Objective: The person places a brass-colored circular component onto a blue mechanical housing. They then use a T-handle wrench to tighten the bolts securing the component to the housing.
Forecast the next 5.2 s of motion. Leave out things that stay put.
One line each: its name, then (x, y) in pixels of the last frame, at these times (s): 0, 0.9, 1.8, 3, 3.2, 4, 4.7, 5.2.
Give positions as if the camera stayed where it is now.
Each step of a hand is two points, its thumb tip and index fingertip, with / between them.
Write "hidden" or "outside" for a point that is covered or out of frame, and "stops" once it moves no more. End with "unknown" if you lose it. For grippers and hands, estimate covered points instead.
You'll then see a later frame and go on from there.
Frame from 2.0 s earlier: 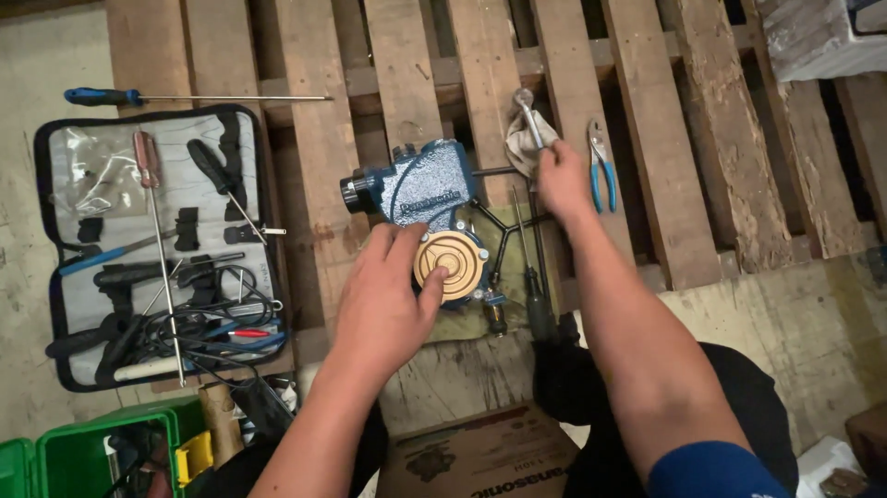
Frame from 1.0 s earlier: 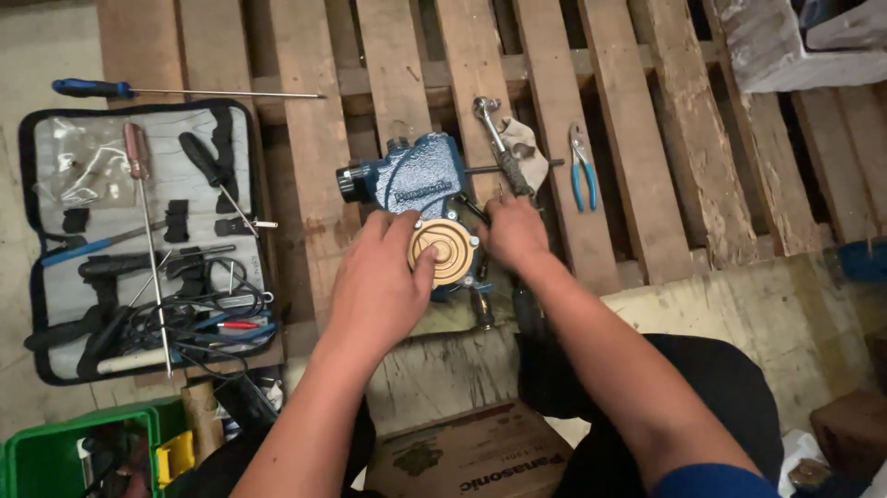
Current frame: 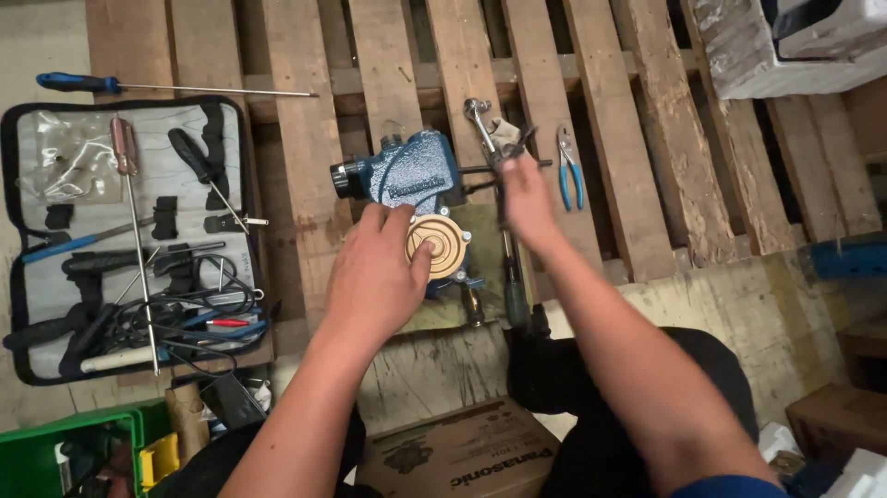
black Y-shaped socket wrench: (504, 173) (505, 157) (441, 142) (418, 194) (396, 188) (318, 180) (364, 225) (403, 190)
left hand: (425, 248)/(411, 215) (440, 251)/(425, 186) (419, 214)/(430, 196) (404, 238)/(402, 226) (407, 220)/(399, 230) (439, 223)/(433, 219) (426, 214)/(428, 186) (434, 211)/(442, 195)
right hand: (502, 164)/(500, 158) (501, 155)/(512, 152) (555, 152)/(485, 144) (453, 149)/(432, 163) (438, 216)/(410, 201) (348, 185)/(392, 171) (477, 224)/(500, 225) (359, 267)/(366, 270)

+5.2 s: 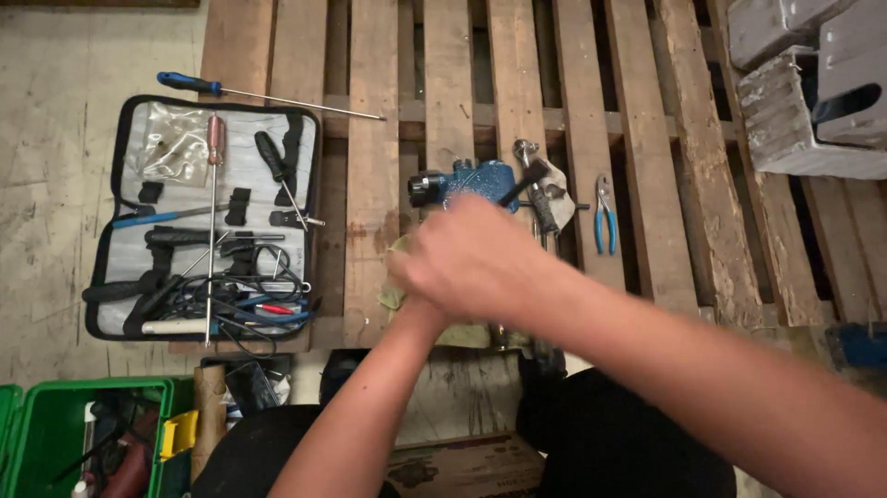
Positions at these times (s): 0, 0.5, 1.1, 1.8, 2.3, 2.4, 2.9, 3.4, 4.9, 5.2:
black Y-shaped socket wrench: (513, 194) (496, 215) (489, 229) (486, 200) (535, 196) (581, 202) (563, 234) (552, 238) (522, 233) (546, 236)
left hand: (484, 232)/(493, 219) (479, 232)/(486, 225) (490, 241)/(496, 209) (507, 248)/(484, 204) (510, 251)/(489, 198) (509, 248)/(497, 210) (520, 302)/(505, 227) (524, 266)/(520, 244) (528, 265)/(525, 262) (531, 253)/(530, 233)
right hand: (424, 267)/(427, 271) (475, 125)/(497, 159) (531, 263)/(567, 300) (483, 215)/(537, 226) (540, 196)/(572, 224) (578, 212)/(583, 229) (564, 240)/(580, 236) (542, 252)/(533, 241) (531, 259)/(547, 243) (576, 276)/(558, 240)

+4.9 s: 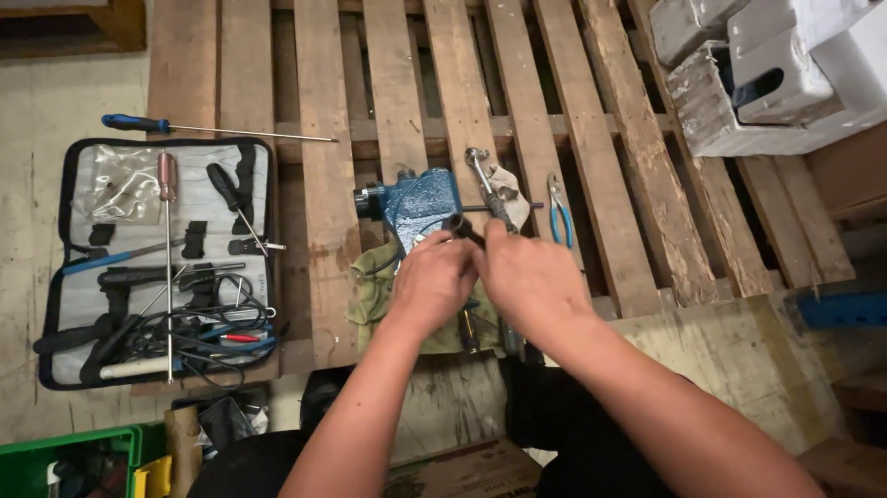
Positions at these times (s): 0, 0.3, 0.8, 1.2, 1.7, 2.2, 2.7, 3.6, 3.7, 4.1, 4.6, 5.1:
black Y-shaped socket wrench: (471, 235) (489, 234) (484, 231) (474, 234) (487, 251) (490, 211) (469, 216) (467, 254) (464, 226) (500, 231) (475, 216) (461, 263)
left hand: (482, 265)/(480, 263) (482, 253)/(481, 234) (476, 284)/(471, 255) (464, 261)/(469, 250) (471, 269)/(472, 264) (482, 259)/(475, 253) (463, 255)/(462, 252) (478, 255)/(464, 261) (476, 263)/(457, 262) (471, 255)/(469, 253) (470, 268)/(466, 266) (467, 279)/(468, 274)
right hand: (480, 258)/(495, 241) (511, 266)/(491, 235) (452, 304)/(451, 281) (436, 161)/(471, 174) (529, 222)/(562, 286) (447, 291)/(435, 280) (444, 154)/(461, 168) (398, 201)/(417, 223) (404, 169)/(428, 208) (533, 260)/(530, 285) (462, 310)/(451, 238) (448, 239)/(478, 254)

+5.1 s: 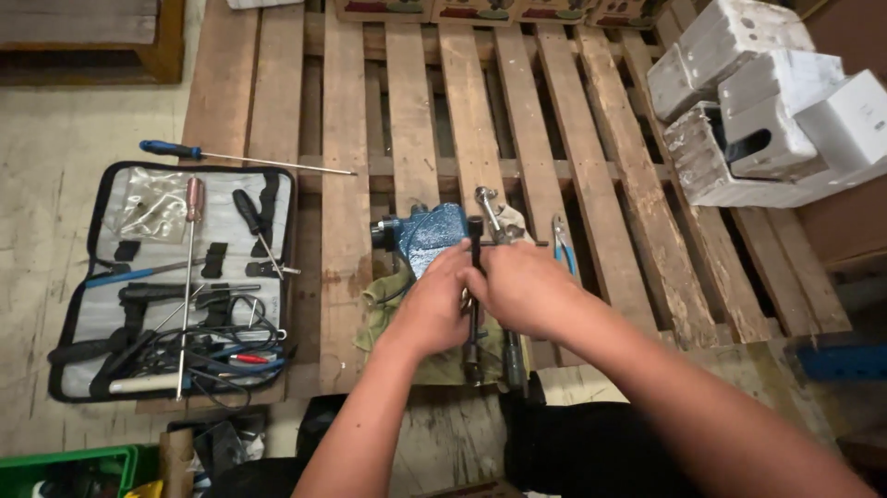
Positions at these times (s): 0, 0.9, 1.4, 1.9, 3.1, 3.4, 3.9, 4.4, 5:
black Y-shaped socket wrench: (474, 293) (490, 267) (486, 283) (489, 275) (485, 266) (482, 274) (487, 269) (438, 300) (432, 315)
left hand: (479, 309)/(480, 304) (485, 294)/(476, 289) (473, 295)/(484, 278) (483, 289)/(475, 280) (478, 293)/(483, 278) (477, 299)/(484, 280) (447, 319)/(434, 289) (430, 328)/(435, 307) (444, 320)/(434, 311)
right hand: (464, 270)/(490, 285) (478, 280)/(478, 274) (480, 293)/(470, 278) (475, 289)/(476, 275) (491, 271)/(511, 272) (496, 290)/(499, 268) (487, 279)/(503, 265) (440, 312)/(456, 300) (450, 319)/(441, 306)

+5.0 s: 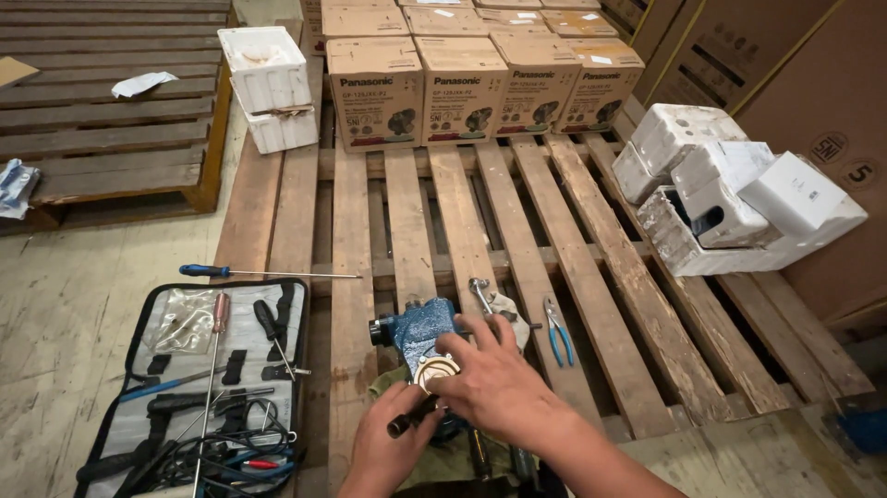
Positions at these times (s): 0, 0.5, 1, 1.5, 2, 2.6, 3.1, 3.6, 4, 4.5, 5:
black Y-shaped socket wrench: (427, 404) (428, 383) (437, 388) (451, 390) (429, 377) (440, 396) (412, 442) (451, 372) (443, 341) (427, 334) (434, 333)
left hand: (440, 409)/(431, 400) (435, 399)/(429, 381) (447, 391)/(451, 390) (455, 396)/(459, 397) (435, 385)/(438, 394) (440, 415)/(447, 396) (464, 415)/(460, 407) (448, 393)/(449, 393) (425, 364)/(426, 346) (425, 357)/(418, 358) (418, 370)/(431, 341)
right hand: (440, 406)/(433, 395) (444, 391)/(442, 371) (452, 359)/(430, 350) (403, 469)/(397, 461) (446, 371)/(439, 360) (404, 371)/(405, 347) (424, 463)/(427, 450) (454, 329)/(446, 329) (470, 283)/(469, 291) (451, 280)/(456, 288) (445, 282)/(445, 272)

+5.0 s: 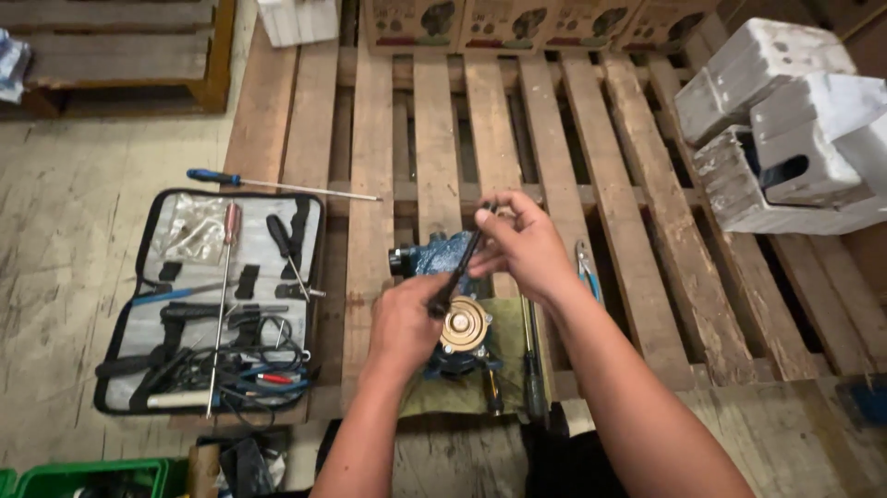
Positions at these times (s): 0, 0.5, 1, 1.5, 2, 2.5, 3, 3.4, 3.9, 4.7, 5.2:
black Y-shaped socket wrench: (462, 268) (461, 264) (454, 278) (456, 269) (425, 274) (449, 270) (451, 262) (454, 276) (445, 251) (460, 251) (480, 290)
left hand: (439, 305)/(456, 276) (449, 294)/(451, 279) (461, 287)/(463, 271) (467, 271)/(467, 281) (454, 286)/(459, 291) (481, 295)/(479, 289) (469, 280)/(464, 264) (476, 289)/(465, 255) (469, 272)/(476, 256) (475, 286)/(446, 249) (472, 284)/(476, 284)
right hand: (481, 213)/(481, 202) (499, 244)/(502, 241) (488, 290)/(497, 296) (431, 349)/(456, 335) (375, 297)/(441, 279) (457, 284)/(458, 276) (504, 278)/(433, 280) (491, 287)/(495, 295) (493, 297)/(443, 286) (455, 272)/(481, 268) (488, 263)/(403, 272)

